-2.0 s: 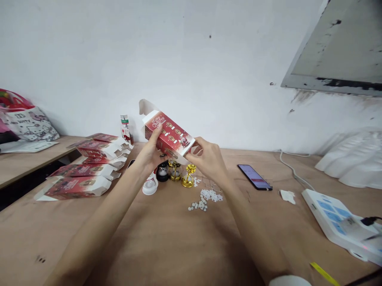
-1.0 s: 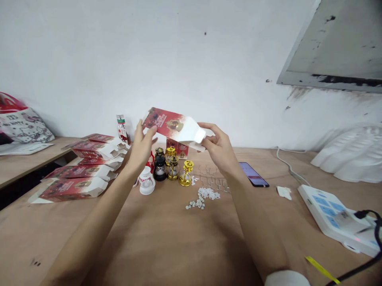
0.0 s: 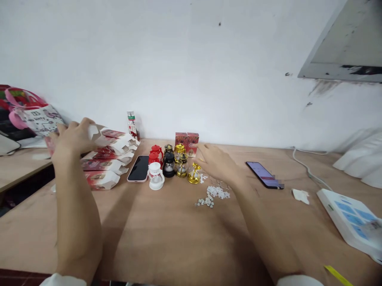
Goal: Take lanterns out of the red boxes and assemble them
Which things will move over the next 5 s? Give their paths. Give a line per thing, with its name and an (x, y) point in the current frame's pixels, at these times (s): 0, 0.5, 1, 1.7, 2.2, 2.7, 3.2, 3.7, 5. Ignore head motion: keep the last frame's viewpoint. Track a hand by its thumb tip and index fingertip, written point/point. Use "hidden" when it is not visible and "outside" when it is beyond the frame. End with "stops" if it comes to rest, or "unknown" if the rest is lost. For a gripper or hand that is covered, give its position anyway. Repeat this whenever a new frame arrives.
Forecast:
red printed lantern box: (70, 143) (76, 152) (74, 153) (95, 148) (100, 148) stops
gold mini lantern: (195, 172) (195, 172) (195, 172) (195, 172) (195, 171) (192, 177) (189, 184) (188, 186) (190, 187)
left hand: (105, 143)/(93, 125) (112, 153)/(101, 137) (106, 152)/(102, 144) (123, 150)/(110, 141) (106, 151)/(105, 137) (145, 120)/(138, 122) (186, 177)/(180, 179) (184, 182)/(173, 181) (185, 183)/(179, 182)
right hand: (195, 157)/(193, 149) (194, 168)/(195, 161) (194, 170)/(194, 162) (195, 172)/(195, 164) (201, 173)/(194, 159) unknown

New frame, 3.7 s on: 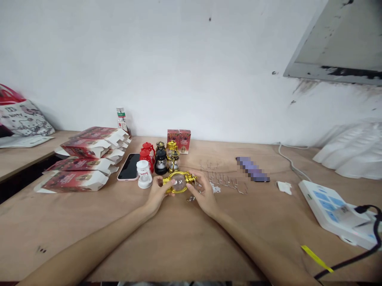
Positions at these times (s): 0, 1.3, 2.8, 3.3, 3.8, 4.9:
gold mini lantern: (179, 183) (182, 184) (171, 191) (170, 195) stops
left hand: (176, 180)/(164, 179) (176, 180)/(170, 179) (180, 194)/(180, 181) (181, 198)/(188, 188) (179, 197)/(181, 182) (180, 200)/(180, 189)
right hand: (189, 184)/(189, 172) (197, 175)/(196, 181) (211, 178)/(211, 173) (187, 202)/(185, 204) (200, 172)/(199, 175) (187, 194)/(184, 195)

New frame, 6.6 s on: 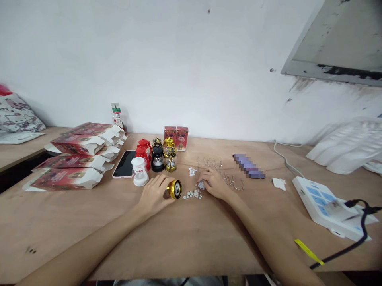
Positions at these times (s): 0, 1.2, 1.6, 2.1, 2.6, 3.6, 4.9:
gold mini lantern: (168, 189) (168, 189) (168, 188) (168, 191) (168, 192) (172, 185) (176, 176)
left hand: (172, 195)/(174, 183) (173, 194)/(174, 183) (174, 194)/(174, 183) (176, 193)/(177, 184) (176, 194)/(178, 185) (178, 191)/(180, 179) (181, 176)/(181, 176)
right hand: (205, 181)/(197, 185) (205, 189)/(201, 185) (207, 190)/(202, 189) (179, 194)/(178, 196) (178, 195)/(179, 198) (184, 189)/(185, 192) (191, 186)/(188, 188)

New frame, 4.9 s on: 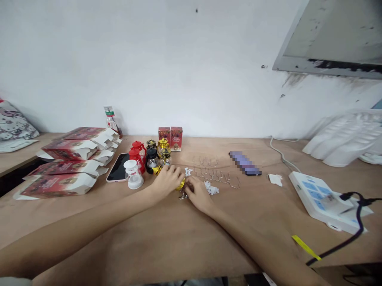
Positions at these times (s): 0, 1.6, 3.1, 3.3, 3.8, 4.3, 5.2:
gold mini lantern: (170, 177) (144, 178) stops
red printed lantern box: (176, 138) (176, 138) (192, 141) (200, 144) (176, 180) (176, 179) (178, 183)
left hand: (176, 177)/(176, 178) (197, 200)/(189, 177) (189, 201)/(184, 207) (187, 202)/(186, 205) (174, 188)/(176, 185) (172, 185)/(173, 176) (182, 195)/(178, 184)

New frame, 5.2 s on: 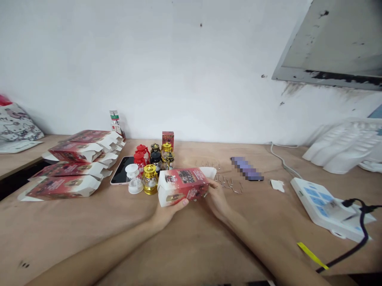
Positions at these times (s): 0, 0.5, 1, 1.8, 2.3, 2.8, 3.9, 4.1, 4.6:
red printed lantern box: (183, 186) (161, 132) (150, 110) (165, 135) (169, 147) (168, 151) (66, 165) (67, 165) (63, 164)
black mini lantern: hidden (209, 141) (187, 156) (185, 156) (185, 156) (185, 156) (185, 156) (185, 156) (193, 150)
left hand: (188, 198)/(182, 187) (171, 139)/(161, 131) (157, 132)/(143, 109) (164, 144)/(166, 124) (164, 153)/(178, 135) (159, 148)/(174, 138) (71, 168)/(79, 150) (68, 171)/(73, 148) (130, 194)/(136, 179)
right hand: (199, 182)/(196, 181) (222, 135)/(222, 136) (189, 144)/(189, 145) (188, 143)/(190, 126) (195, 152)/(186, 142) (203, 152)/(183, 143) (187, 146)/(186, 130) (186, 153)/(184, 139) (192, 155)/(195, 142)

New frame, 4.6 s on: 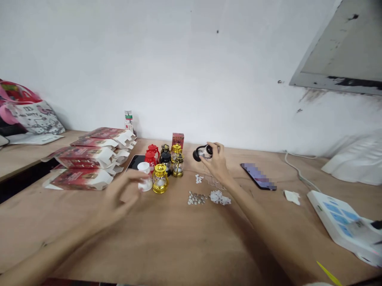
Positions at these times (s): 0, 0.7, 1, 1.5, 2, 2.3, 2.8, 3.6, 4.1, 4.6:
black mini lantern: (204, 153) (183, 187) (185, 188) (188, 197) (190, 196) (189, 199) (188, 197) (186, 194) (181, 197) (180, 205)
thin wire lantern handle: hidden (196, 188) (208, 182) (207, 187) (208, 187) (204, 191) (206, 191) (217, 185) (235, 175) hidden
left hand: (143, 189)/(149, 175) (186, 197)/(180, 187) (185, 197)/(179, 190) (186, 206)/(182, 196) (185, 205)/(181, 195) (185, 205)/(179, 198) (185, 202)/(179, 196) (184, 203)/(177, 193) (185, 205)/(175, 191) (186, 214)/(180, 196)
right hand: (202, 157)/(206, 145) (198, 197)/(198, 192) (216, 187)/(211, 187) (209, 183)/(203, 184) (211, 184)/(205, 183) (203, 186)/(197, 189) (208, 183)/(202, 186) (221, 177)/(215, 177) (235, 166)/(233, 168) (229, 173)/(227, 175)

